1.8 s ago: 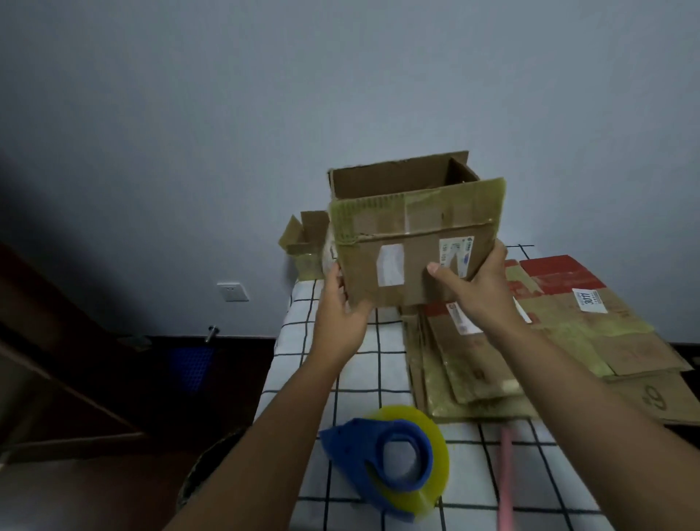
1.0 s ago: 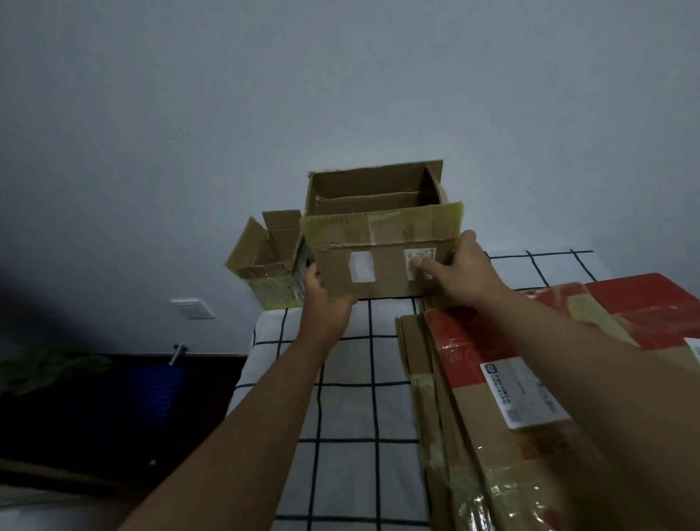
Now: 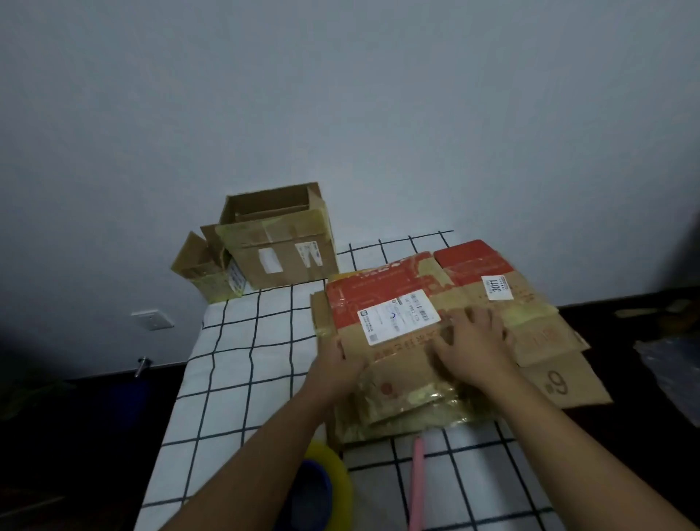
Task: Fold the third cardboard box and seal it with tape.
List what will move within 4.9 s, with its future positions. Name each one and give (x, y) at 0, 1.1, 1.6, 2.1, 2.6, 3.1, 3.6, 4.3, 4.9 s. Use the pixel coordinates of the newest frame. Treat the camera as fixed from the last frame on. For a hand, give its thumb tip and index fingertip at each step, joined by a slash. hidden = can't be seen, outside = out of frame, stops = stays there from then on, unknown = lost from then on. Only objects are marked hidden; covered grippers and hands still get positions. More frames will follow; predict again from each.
red and brown cardboard box: (429, 320) (230, 318) (195, 340) (214, 357) (172, 384) (183, 380) (144, 335) (175, 320) (195, 362)
left hand: (370, 355)/(367, 337) (105, 392)/(95, 357) (107, 440)/(65, 404) (108, 422)/(66, 391) (47, 429)/(44, 411) (43, 408)/(71, 392) outside/(32, 393) (31, 398)/(49, 376) (81, 424)/(54, 387)
right hand: (434, 334)/(445, 315) (275, 339)/(365, 253) (238, 387)/(256, 300) (253, 381)/(275, 316) (192, 371)/(203, 323) (210, 343)/(217, 334) (224, 359)/(221, 296) (252, 345)/(214, 285) (216, 373)/(257, 322)

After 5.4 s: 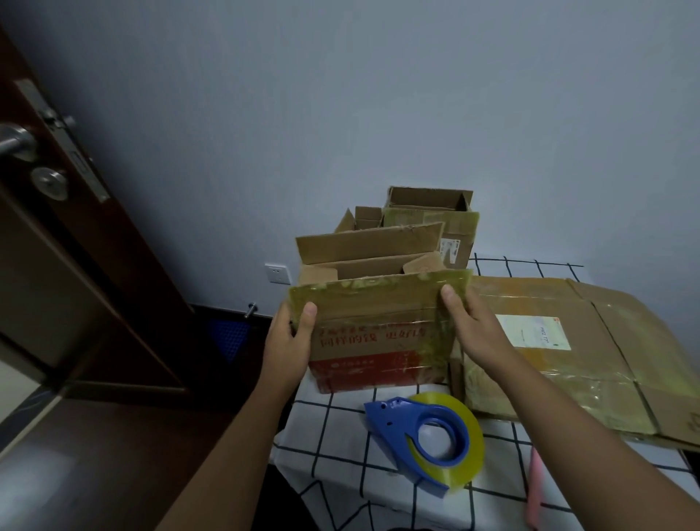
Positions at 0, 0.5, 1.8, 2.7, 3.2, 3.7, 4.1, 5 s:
red and brown cardboard box: (377, 312) (378, 312) (374, 326) (380, 334) (376, 339) (375, 338) (387, 371) (373, 367)
blue tape dispenser with yellow tape roll: (427, 440) (427, 440) (427, 440) (427, 440) (424, 434) (469, 348) (420, 283) (398, 294)
left hand: (312, 304)/(316, 300) (322, 290)/(282, 235) (353, 303)/(338, 277) (367, 321)/(341, 278) (362, 336)/(342, 276) (360, 334)/(343, 277) (367, 366)/(351, 299) (325, 307)/(347, 284)
right hand: (442, 288)/(433, 286) (433, 282)/(456, 255) (416, 292)/(413, 270) (419, 386)/(440, 389) (403, 460)/(400, 400) (454, 396)/(473, 302) (420, 330)/(421, 245) (401, 328)/(393, 260)

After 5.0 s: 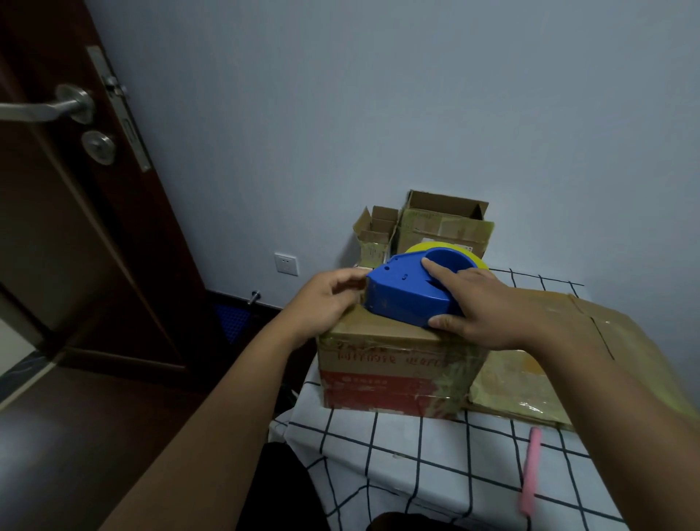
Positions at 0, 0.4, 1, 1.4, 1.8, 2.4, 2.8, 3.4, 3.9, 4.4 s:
red and brown cardboard box: (396, 348) (396, 348) (396, 348) (396, 348) (396, 348) (396, 348) (396, 348) (396, 348) (410, 346) (387, 348)
blue tape dispenser with yellow tape roll: (424, 285) (423, 289) (426, 267) (426, 263) (431, 271) (418, 275) (419, 276) (419, 276) (422, 274) (395, 277)
left hand: (358, 289)/(379, 270) (363, 283)/(373, 268) (357, 266)/(366, 267) (350, 264)/(362, 266) (307, 275)/(310, 279) (304, 296)/(310, 297) (302, 292)/(309, 293) (316, 311)/(318, 306) (369, 331)/(338, 273) (348, 330)/(331, 272)
right hand: (425, 316)/(423, 253) (430, 322)/(418, 257) (411, 289)/(390, 217) (416, 259)/(391, 211) (413, 263)/(389, 224) (394, 265)/(374, 231) (397, 263)/(376, 228) (399, 265)/(379, 227) (398, 262)/(382, 225) (366, 266)/(353, 227)

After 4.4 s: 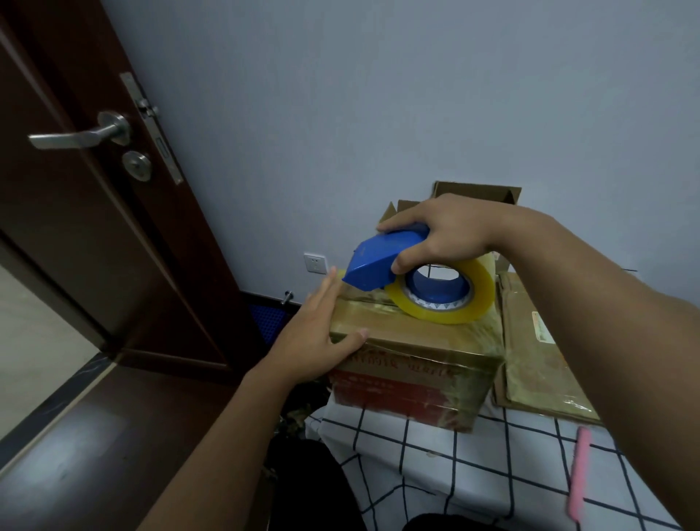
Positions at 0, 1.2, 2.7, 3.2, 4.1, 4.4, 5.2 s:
blue tape dispenser with yellow tape roll: (418, 273) (472, 285) (557, 290) (568, 315) (554, 369) (591, 394) (594, 419)
left hand: (373, 328)/(354, 270) (383, 335)/(369, 279) (410, 343)/(390, 278) (438, 353)/(419, 289) (484, 391)/(474, 314) (480, 390)/(474, 313) (480, 387)/(485, 342)
right hand: (387, 263)/(373, 224) (436, 272)/(420, 240) (510, 278)/(484, 247) (543, 311)/(511, 264) (542, 380)/(530, 307) (585, 411)/(572, 336) (560, 408)/(537, 345)

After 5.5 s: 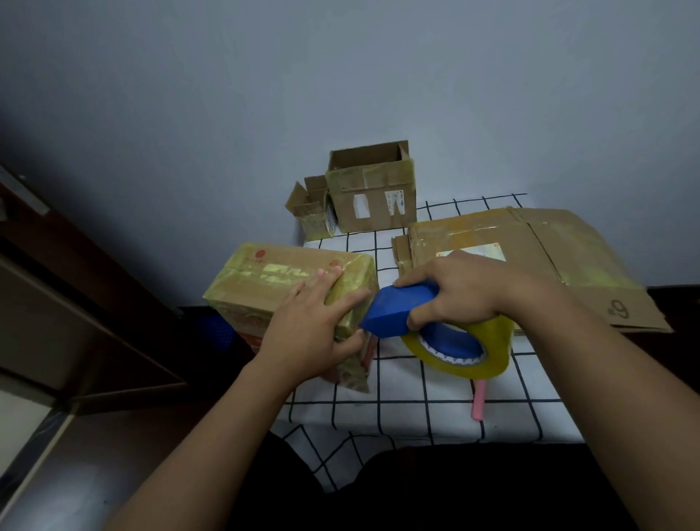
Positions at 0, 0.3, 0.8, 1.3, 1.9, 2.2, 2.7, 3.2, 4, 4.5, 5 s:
red and brown cardboard box: (297, 308) (299, 308) (220, 271) (254, 278) (300, 266) (304, 266) (306, 265) (307, 266) (299, 269) (324, 284) (322, 281)
blue tape dispenser with yellow tape roll: (437, 326) (464, 342) (387, 354) (380, 369) (379, 371) (379, 371) (379, 371) (379, 371) (382, 333) (350, 241) (329, 234)
left hand: (363, 332)/(365, 292) (368, 344)/(367, 285) (283, 303)/(265, 245) (308, 300)/(298, 242) (311, 302)/(310, 238) (321, 287)/(309, 252) (320, 285)/(308, 249) (321, 287)/(311, 247) (301, 286)/(295, 244) (321, 304)/(318, 254) (261, 229)/(275, 219)
right hand: (403, 318)/(388, 285) (432, 339)/(424, 298) (375, 369)/(359, 323) (375, 406)/(356, 364) (324, 267)/(321, 230) (330, 285)/(330, 253) (327, 270)/(333, 258) (338, 290)/(337, 250) (381, 361)/(373, 301) (364, 271)/(350, 211) (353, 269)/(331, 207)

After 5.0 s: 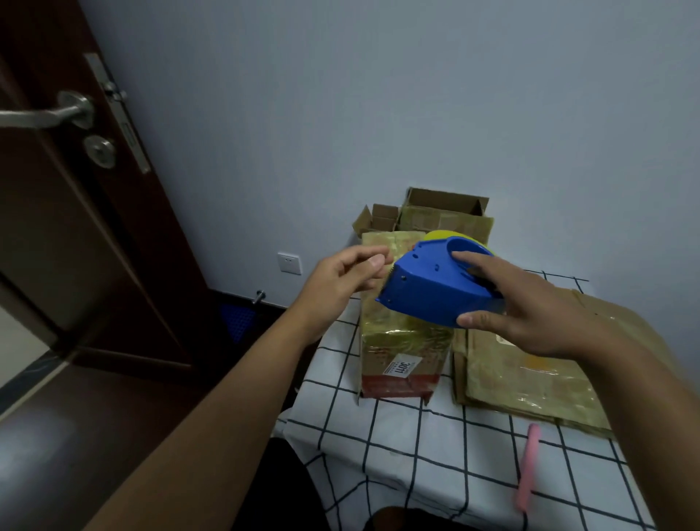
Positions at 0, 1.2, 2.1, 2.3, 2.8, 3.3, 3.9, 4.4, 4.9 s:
red and brown cardboard box: (402, 326) (402, 326) (402, 326) (402, 326) (402, 326) (402, 326) (403, 316) (395, 311) (378, 313)
blue tape dispenser with yellow tape roll: (440, 278) (464, 253) (525, 294) (523, 312) (519, 327) (512, 337) (508, 339) (497, 339) (461, 356)
left hand: (378, 255)/(388, 247) (388, 232)/(397, 242) (353, 261)/(351, 276) (355, 297)/(355, 315) (360, 317)/(363, 336) (362, 321)/(360, 341) (379, 355)/(359, 314) (373, 338)/(362, 296) (355, 348)/(348, 300)
right hand: (457, 320)/(450, 253) (459, 272)/(460, 213) (505, 297)/(476, 229) (501, 318)/(467, 254) (499, 333)/(465, 274) (499, 345)/(468, 284) (492, 349)/(470, 287) (483, 347)/(461, 280) (443, 362)/(432, 297)

